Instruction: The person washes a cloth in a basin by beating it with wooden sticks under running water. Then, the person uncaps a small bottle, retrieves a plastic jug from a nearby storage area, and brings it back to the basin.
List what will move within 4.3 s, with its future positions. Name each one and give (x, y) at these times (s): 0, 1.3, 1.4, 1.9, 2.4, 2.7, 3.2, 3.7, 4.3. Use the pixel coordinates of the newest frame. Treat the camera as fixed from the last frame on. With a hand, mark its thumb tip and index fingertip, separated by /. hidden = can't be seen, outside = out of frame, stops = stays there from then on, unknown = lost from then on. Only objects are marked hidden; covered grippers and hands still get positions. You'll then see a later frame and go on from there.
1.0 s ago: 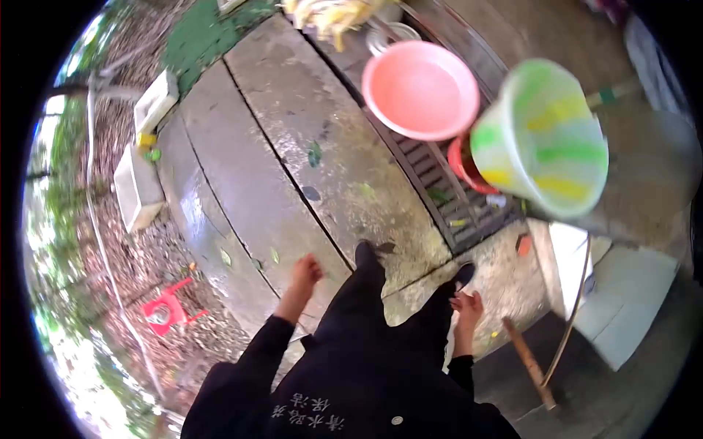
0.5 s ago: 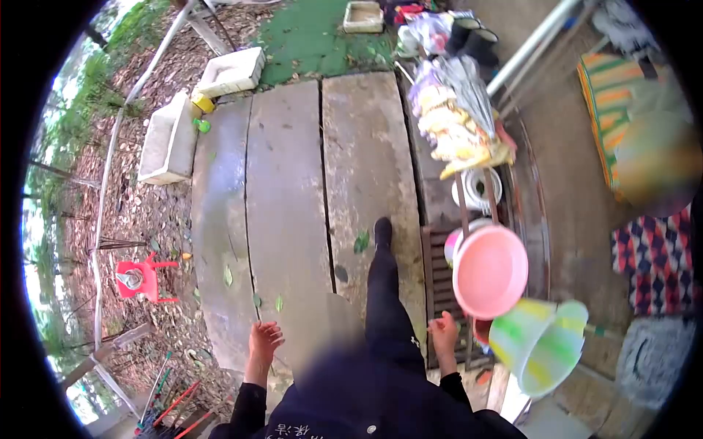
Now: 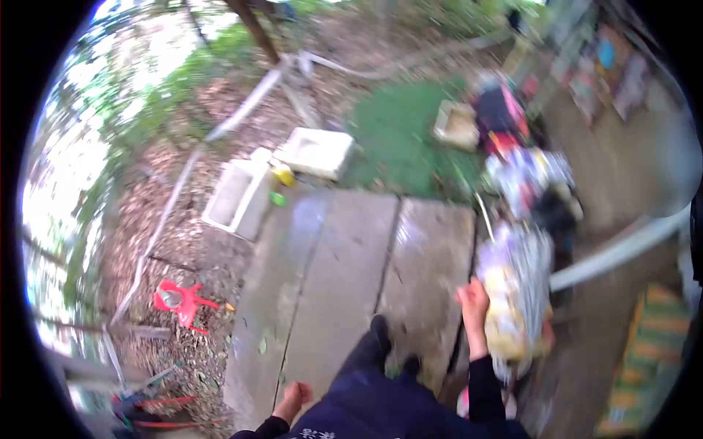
white plastic jug with green label: (493, 176) (493, 176) (493, 176) (491, 172) (471, 175) (440, 181) (454, 197) (476, 168) (491, 170)
left hand: (298, 382)/(307, 384) (380, 187)/(383, 191) (384, 178)/(386, 183) (375, 163)/(375, 170) (347, 154)/(344, 160) (352, 123)/(352, 127) (338, 147)/(336, 150) (370, 125)/(369, 128) (383, 135)/(379, 140)
right hand: (460, 289)/(467, 279) (479, 188)/(481, 191) (476, 188)/(480, 190) (489, 147)/(491, 155) (470, 155)/(475, 158) (449, 158)/(457, 161) (450, 178)/(459, 180) (477, 152)/(481, 157) (484, 158)/(491, 163)

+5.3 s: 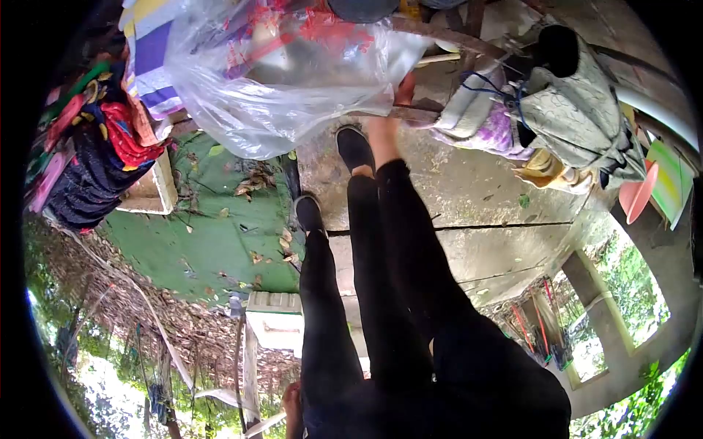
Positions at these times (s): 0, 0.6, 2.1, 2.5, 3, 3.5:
white plastic jug with blue label: (357, 60) (427, 408) (633, 326) (655, 286) (687, 255) hidden
white jug cap: hidden (453, 392) hidden (658, 275) hidden hidden
left hand: (295, 388)/(301, 385) (256, 403)/(256, 395) (635, 318)/(638, 316) (659, 275)/(656, 275) unknown
right hand: (379, 79)/(396, 70) (427, 413)/(455, 407) (629, 333)/(632, 332) (653, 295)/(656, 293) (683, 264)/(684, 265) unknown

